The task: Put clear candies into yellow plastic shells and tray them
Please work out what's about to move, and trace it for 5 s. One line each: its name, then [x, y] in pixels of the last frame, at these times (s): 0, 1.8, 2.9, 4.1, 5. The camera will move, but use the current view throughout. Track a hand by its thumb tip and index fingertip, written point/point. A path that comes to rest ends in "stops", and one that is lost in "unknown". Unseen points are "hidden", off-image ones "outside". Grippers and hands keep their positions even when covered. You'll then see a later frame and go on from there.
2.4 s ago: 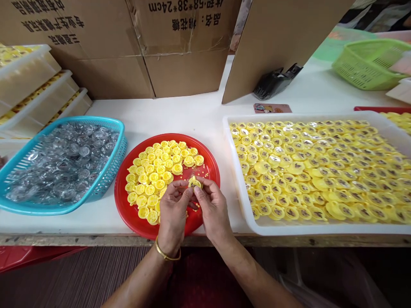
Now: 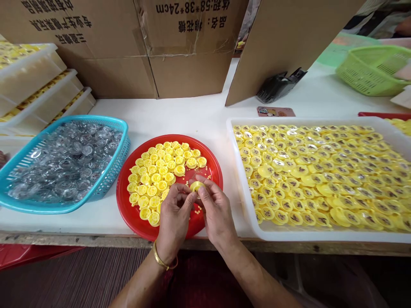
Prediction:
left hand: [195, 191]/[191, 194] [186, 200]/[188, 198] [100, 170]/[98, 171] [184, 195]/[192, 186] [187, 192]/[188, 184]
right hand: [199, 186]/[198, 179] [292, 169]/[291, 171] [197, 192]/[198, 183] [189, 198]/[192, 194] [188, 197]/[189, 189]

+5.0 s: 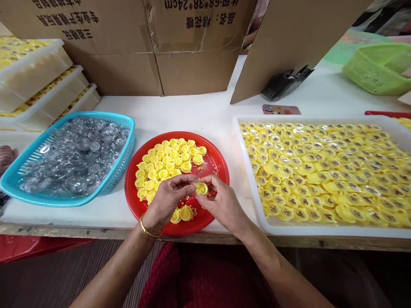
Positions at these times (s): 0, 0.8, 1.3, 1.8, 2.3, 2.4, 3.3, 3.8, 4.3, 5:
yellow plastic shell: [201, 188] [205, 183] [200, 183] [199, 183] [197, 184] [196, 184] [199, 182] [213, 191] [270, 177] hidden
left hand: [197, 186]/[197, 179] [194, 181]/[193, 173] [189, 183]/[188, 177] [194, 184]/[191, 178] [199, 183]/[195, 182] [199, 183]/[194, 182] [204, 189]/[202, 182] [223, 201]/[213, 194] [211, 196]/[207, 190] [206, 205]/[207, 201]
right hand: [197, 192]/[198, 184] [200, 187]/[201, 172] [197, 189]/[202, 177] [196, 189]/[201, 179] [197, 190]/[200, 182] [196, 191]/[198, 180] [203, 184]/[201, 180] [218, 185]/[212, 184] [272, 173]/[277, 171] [271, 171]/[277, 174]

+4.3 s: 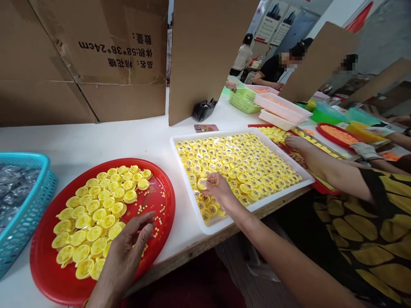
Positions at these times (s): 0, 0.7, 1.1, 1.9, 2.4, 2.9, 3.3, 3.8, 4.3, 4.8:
yellow plastic shell: [143, 184] [143, 184] [143, 184] [150, 194] [144, 216] [139, 219] [145, 214] [145, 211] [147, 210] [144, 214]
clear round plastic piece: hidden hidden hidden hidden hidden [98, 216] [124, 214] [130, 212] [132, 211] [138, 214]
left hand: [150, 223]/[151, 215] [149, 233]/[154, 227] [135, 225]/[142, 219] outside outside [94, 216]/[97, 213] [120, 214]/[119, 214] [125, 211]/[127, 212] [124, 215]/[126, 208] [138, 212]/[137, 208]
right hand: [203, 181]/[206, 178] [203, 179]/[207, 180] [170, 189]/[170, 189] [145, 198]/[153, 191] [140, 222]/[147, 215] [131, 227]/[135, 215] [140, 222]/[140, 212] [139, 220]/[140, 207] [142, 219]/[142, 206] [143, 219]/[139, 209]

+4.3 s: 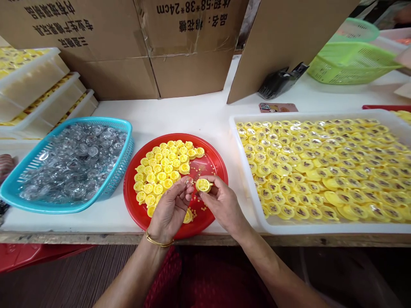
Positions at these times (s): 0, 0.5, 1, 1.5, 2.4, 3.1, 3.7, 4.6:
yellow plastic shell: [203, 185] [200, 188] [201, 188] [201, 186] [199, 186] [287, 176] hidden hidden
clear round plastic piece: [191, 181] [196, 186] [199, 187] [201, 185] [199, 186] hidden hidden hidden
left hand: [184, 183]/[186, 177] [198, 184]/[195, 181] [203, 185]/[198, 184] [204, 186]/[196, 179] [206, 193]/[205, 194] [193, 192]/[191, 185] [200, 202]/[197, 197] [196, 200]/[198, 199]
right hand: [200, 191]/[199, 180] [199, 192]/[196, 182] [198, 190]/[193, 179] [199, 190]/[196, 177] [205, 184]/[199, 177] [287, 174]/[281, 166] [307, 169]/[304, 168] [315, 175]/[321, 176]

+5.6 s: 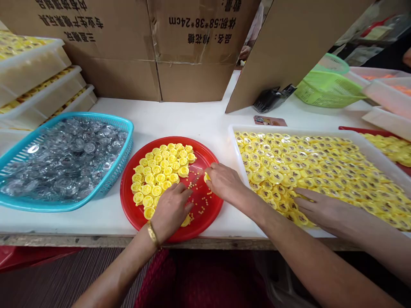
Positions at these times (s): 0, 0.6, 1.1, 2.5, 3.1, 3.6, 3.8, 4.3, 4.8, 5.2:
yellow plastic shell: [207, 177] [215, 190] [209, 194] [202, 197] [189, 196] [203, 193] [203, 193] [205, 188] stops
clear round plastic piece: hidden hidden hidden hidden [140, 173] [194, 182] [196, 180] [199, 188] [203, 191] [202, 188]
left hand: [191, 201]/[193, 197] [201, 208]/[206, 209] [203, 190]/[206, 194] [106, 164]/[103, 166] [141, 171]/[138, 168] [193, 179]/[189, 180] [195, 178]/[190, 179] [195, 199]/[204, 194] [203, 197]/[201, 190] [198, 200]/[191, 183]
right hand: [209, 179]/[206, 178] [215, 193]/[210, 185] [211, 198]/[207, 192] [193, 199]/[197, 190] [184, 200]/[188, 190] [198, 194]/[200, 186] [197, 196]/[199, 186] [201, 191]/[202, 182] [199, 196]/[199, 185] [202, 194]/[201, 181]

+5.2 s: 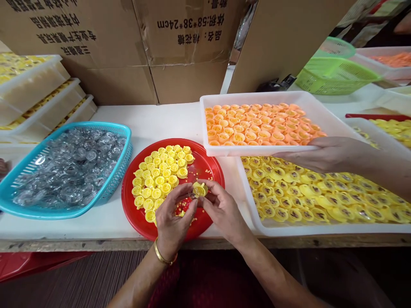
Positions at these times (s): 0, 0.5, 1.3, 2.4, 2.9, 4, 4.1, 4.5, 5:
yellow plastic shell: [200, 189] [197, 190] [197, 188] [204, 190] [206, 189] [258, 179] [257, 175] [248, 153] [222, 125]
white tray of orange shells: [270, 124] [270, 124] [270, 124] [270, 124] [270, 124] [267, 123] [257, 118] [200, 103] [175, 97]
left hand: [195, 201]/[187, 185] [193, 199]/[185, 185] [195, 193]/[190, 185] [205, 196]/[203, 186] [203, 194]/[204, 184] [203, 132]/[203, 131] [196, 129]/[196, 128] [153, 117]/[153, 117] [140, 109]/[139, 110]
right hand: [198, 195]/[197, 182] [194, 198]/[194, 180] [194, 194]/[194, 183] [201, 196]/[201, 183] [208, 188]/[206, 186] [261, 169]/[253, 171] [261, 165]/[253, 164] [250, 139]/[253, 135] [219, 118]/[222, 115]

